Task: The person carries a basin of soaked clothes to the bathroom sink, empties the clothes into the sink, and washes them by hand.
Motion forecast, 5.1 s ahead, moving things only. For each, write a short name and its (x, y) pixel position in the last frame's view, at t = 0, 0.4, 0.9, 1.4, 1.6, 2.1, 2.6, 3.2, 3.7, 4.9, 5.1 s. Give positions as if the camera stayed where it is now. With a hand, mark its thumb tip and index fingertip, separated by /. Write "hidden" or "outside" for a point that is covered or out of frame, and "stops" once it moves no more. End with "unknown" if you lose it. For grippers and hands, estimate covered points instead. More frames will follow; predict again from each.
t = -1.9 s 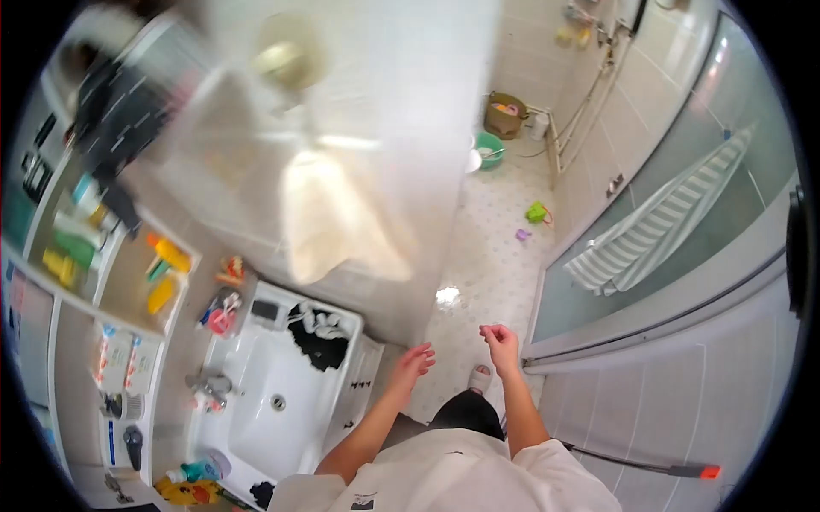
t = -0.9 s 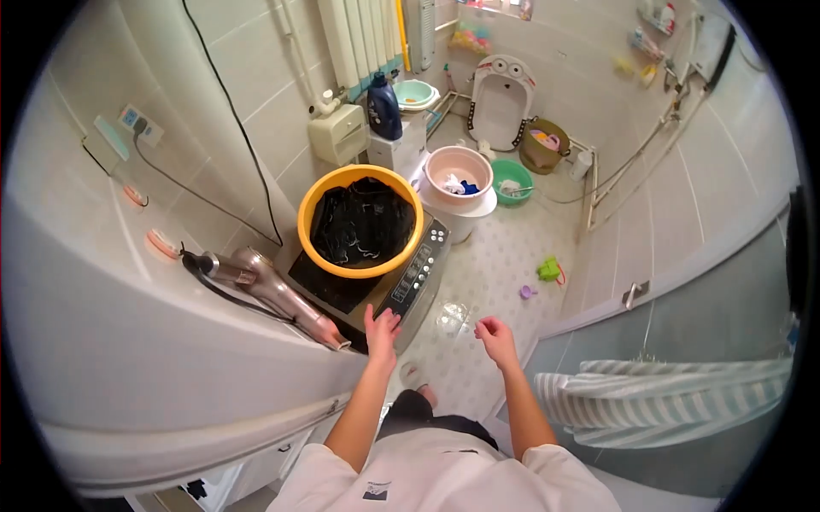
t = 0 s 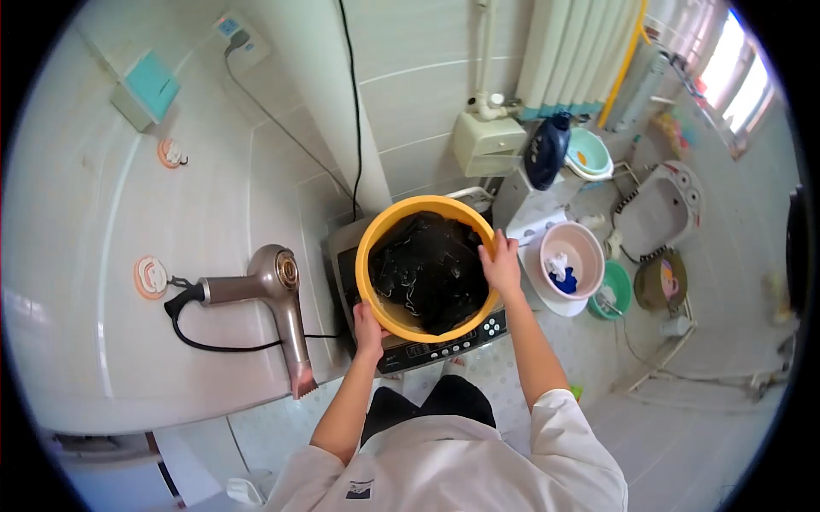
orange plastic basin: (428, 269) (427, 273) (420, 364) (370, 435) (344, 450) (279, 462) (220, 438) (168, 376) (162, 336) (182, 310) (183, 310)
wet black clothes: (429, 270) (429, 275) (421, 367) (367, 440) (340, 455) (274, 465) (213, 439) (161, 378) (155, 334) (174, 307) (174, 309)
left hand: (366, 300)/(372, 301) (361, 303)/(375, 303) (347, 390)/(359, 387) (310, 461)/(323, 460) (292, 479)/(302, 476) (246, 494)/(253, 490) (196, 467)/(202, 465) (137, 389)/(144, 389) (134, 348)/(138, 350) (152, 323)/(159, 327) (153, 323)/(161, 327)
right hand: (482, 248)/(500, 231) (485, 220)/(484, 233) (482, 317)/(475, 324) (414, 399)/(410, 401) (374, 414)/(373, 418) (285, 424)/(286, 429) (213, 399)/(215, 403) (173, 348)/(173, 351) (169, 306)/(170, 309) (189, 278)/(191, 284) (187, 278)/(191, 285)

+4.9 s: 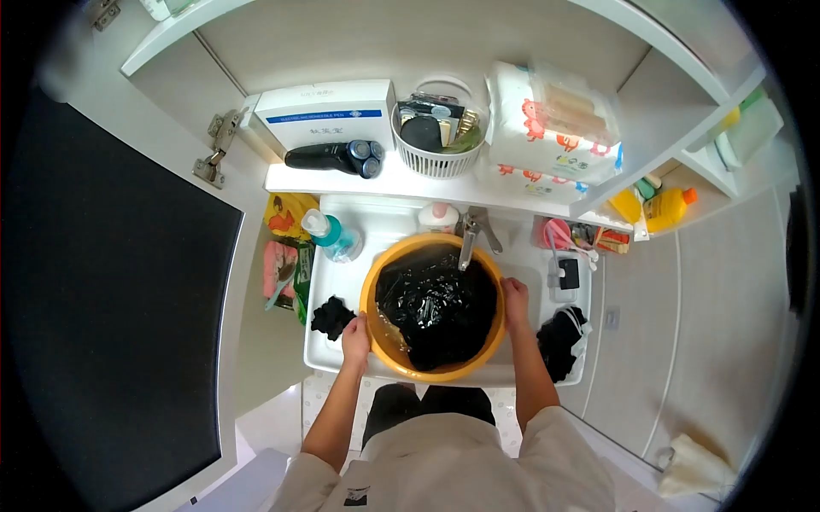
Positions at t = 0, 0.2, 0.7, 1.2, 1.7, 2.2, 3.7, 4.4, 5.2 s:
left hand: (361, 315)/(373, 324) (360, 314)/(369, 321) (442, 349)/(440, 320) (412, 297)/(419, 292) (389, 284)/(397, 263) (411, 308)/(369, 286) (412, 325)/(412, 300) (400, 320)/(401, 305) (409, 327)/(398, 293)
right hand: (504, 279)/(498, 287) (503, 280)/(499, 289) (465, 347)/(464, 323) (462, 338)/(487, 297) (444, 327)/(470, 288) (460, 351)/(473, 327) (460, 334)/(459, 326) (498, 302)/(490, 280) (458, 306)/(456, 291)

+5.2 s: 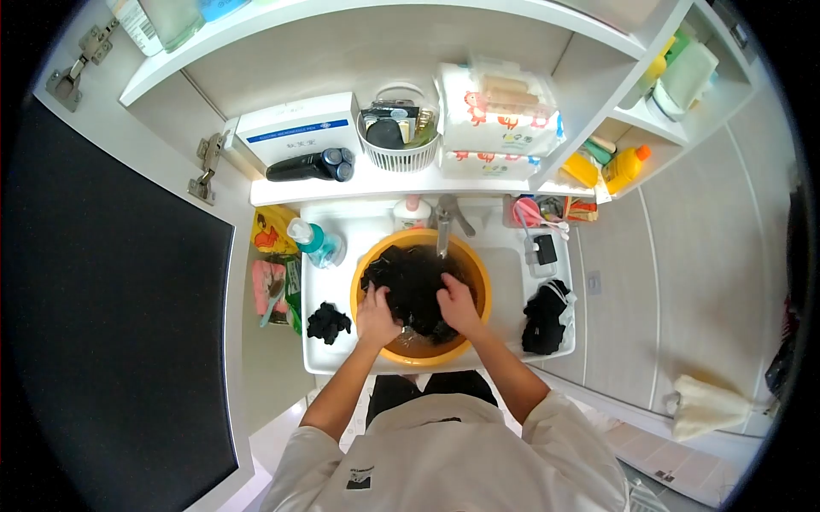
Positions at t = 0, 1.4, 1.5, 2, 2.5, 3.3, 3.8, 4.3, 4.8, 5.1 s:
orange plastic basin: (420, 297) (417, 301) (417, 301) (417, 301) (417, 303) (424, 299) (417, 321) (415, 329) (428, 319) (435, 318)
wet black clothes: (416, 289) (415, 301) (414, 300) (414, 301) (414, 303) (422, 297) (417, 313) (414, 297) (412, 283) (417, 280)
left hand: (400, 319)/(385, 288) (369, 322)/(346, 292) (369, 322)/(346, 292) (370, 321)/(347, 293) (370, 320)/(347, 295) (377, 329)/(374, 321) (373, 343)/(371, 335) (382, 320)/(380, 323) (399, 309)/(395, 318) (411, 301)/(407, 313)
right hand: (441, 290)/(438, 276) (446, 282)/(450, 274) (445, 281)/(448, 273) (444, 277)/(448, 270) (446, 271)/(450, 266) (482, 297)/(481, 279) (474, 318)/(467, 303) (466, 310)/(459, 297) (451, 324)/(439, 273) (463, 317)/(448, 277)

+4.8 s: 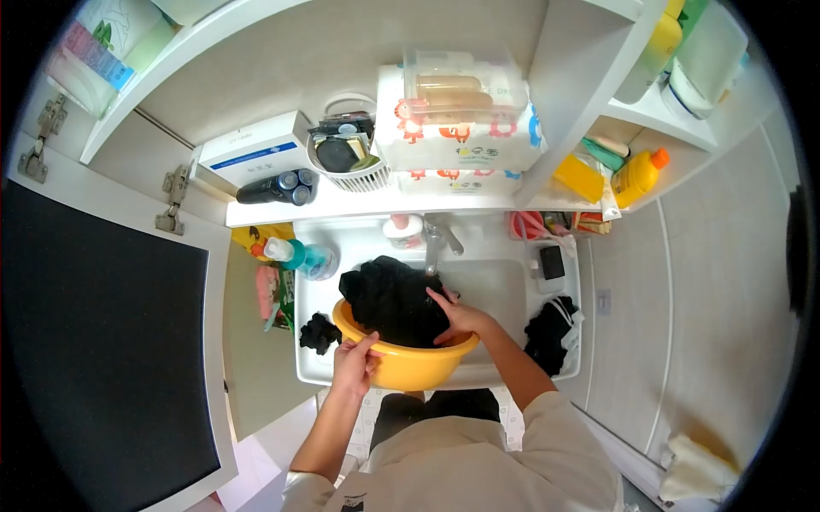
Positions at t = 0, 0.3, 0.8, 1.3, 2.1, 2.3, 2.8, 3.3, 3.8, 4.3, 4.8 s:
orange plastic basin: (406, 343) (410, 344) (417, 347) (401, 358) (357, 328) (348, 328) (350, 323) (364, 313) (363, 317) (355, 352) (370, 415)
wet black clothes: (395, 302) (399, 300) (415, 291) (413, 295) (448, 299) (438, 300) (446, 307) (447, 309) (446, 307) (463, 322) (463, 322)
left hand: (373, 333)/(368, 342) (380, 328)/(376, 340) (380, 324)/(376, 339) (362, 355)/(362, 365) (334, 368)/(336, 368) (338, 368)/(341, 371) (361, 374)/(362, 380) (393, 379)/(384, 390) (390, 382)/(383, 392) (310, 404)/(316, 402) (324, 417)/(328, 412)
right hand: (440, 343)/(430, 289) (455, 336)/(441, 293) (449, 338)/(448, 300) (444, 321)/(449, 309) (428, 317)/(420, 283) (429, 317)/(424, 295) (445, 347)/(446, 334) (443, 343)/(438, 317) (439, 342)/(435, 316) (464, 317)/(438, 320) (467, 410)/(473, 386)

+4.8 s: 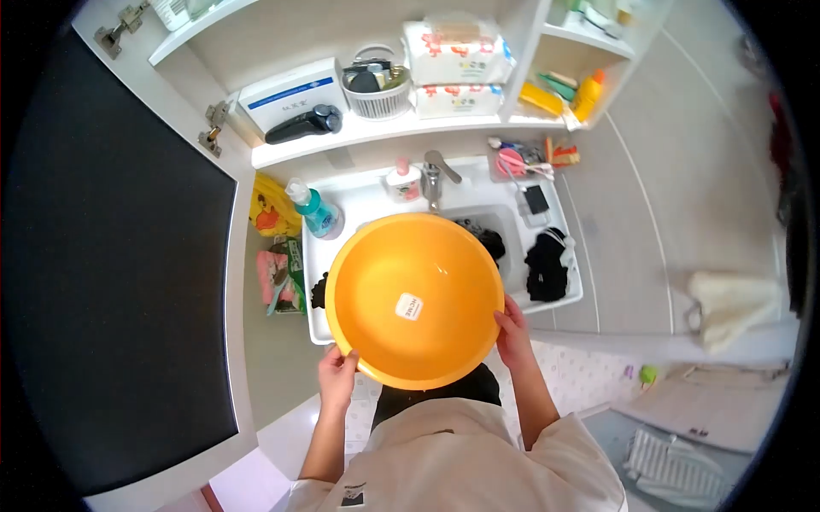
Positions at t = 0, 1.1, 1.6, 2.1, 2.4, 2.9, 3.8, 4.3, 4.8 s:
orange plastic basin: (414, 301) (651, 458) (698, 406) (731, 336) (732, 285) (718, 253) (709, 293) hidden hidden
wet black clothes: (484, 241) (484, 241) (484, 241) (484, 241) (484, 241) (484, 241) (484, 241) (484, 241) (437, 252)
left hand: (354, 350)/(357, 344) (593, 436)/(591, 434) (648, 398)/(646, 398) (679, 351)/(675, 344) (670, 355)/(668, 355) (654, 362)/(652, 359) (541, 413)/(532, 397) (493, 385)/(478, 368) (444, 304)/(426, 281)
right hand: (496, 314)/(495, 292) (622, 483)/(630, 473) (655, 440)/(657, 436) (696, 371)/(698, 368) (704, 315)/(705, 310) (696, 279)/(695, 275) (592, 373)/(585, 365) (528, 325)/(527, 307) (463, 289)/(458, 267)

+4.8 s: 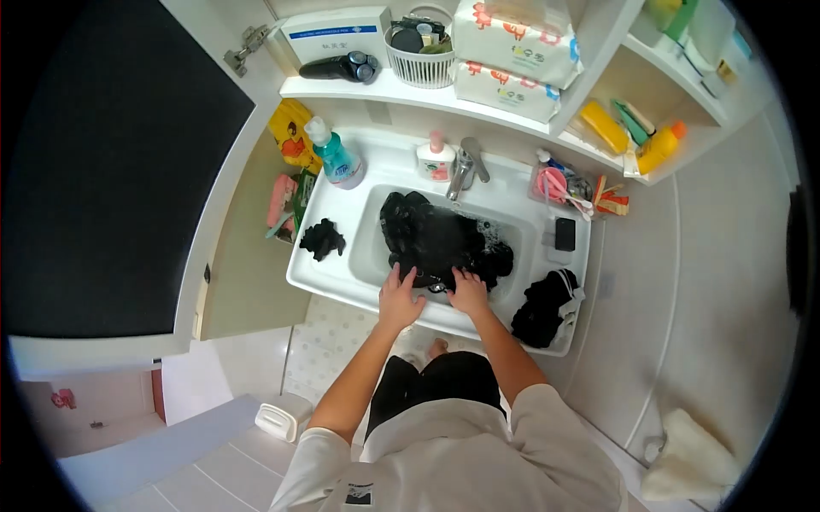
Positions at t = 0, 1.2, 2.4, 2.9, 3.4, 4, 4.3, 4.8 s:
wet black clothes: (439, 243) (435, 233) (439, 245) (445, 242) (453, 233) (442, 200) (439, 208) (436, 235)
left hand: (422, 298)/(414, 267) (388, 206)/(416, 201) (415, 264)/(428, 246) (445, 248)/(442, 203) (446, 230)/(449, 221) (437, 164)/(447, 155) (428, 178)/(427, 168) (388, 189)/(385, 188)
right hand: (451, 291)/(457, 267) (445, 256)/(459, 239) (453, 235)/(468, 211) (473, 223)/(478, 221) (483, 230)/(492, 221) (442, 235)/(465, 212) (465, 235)/(469, 231) (526, 245)/(512, 245)

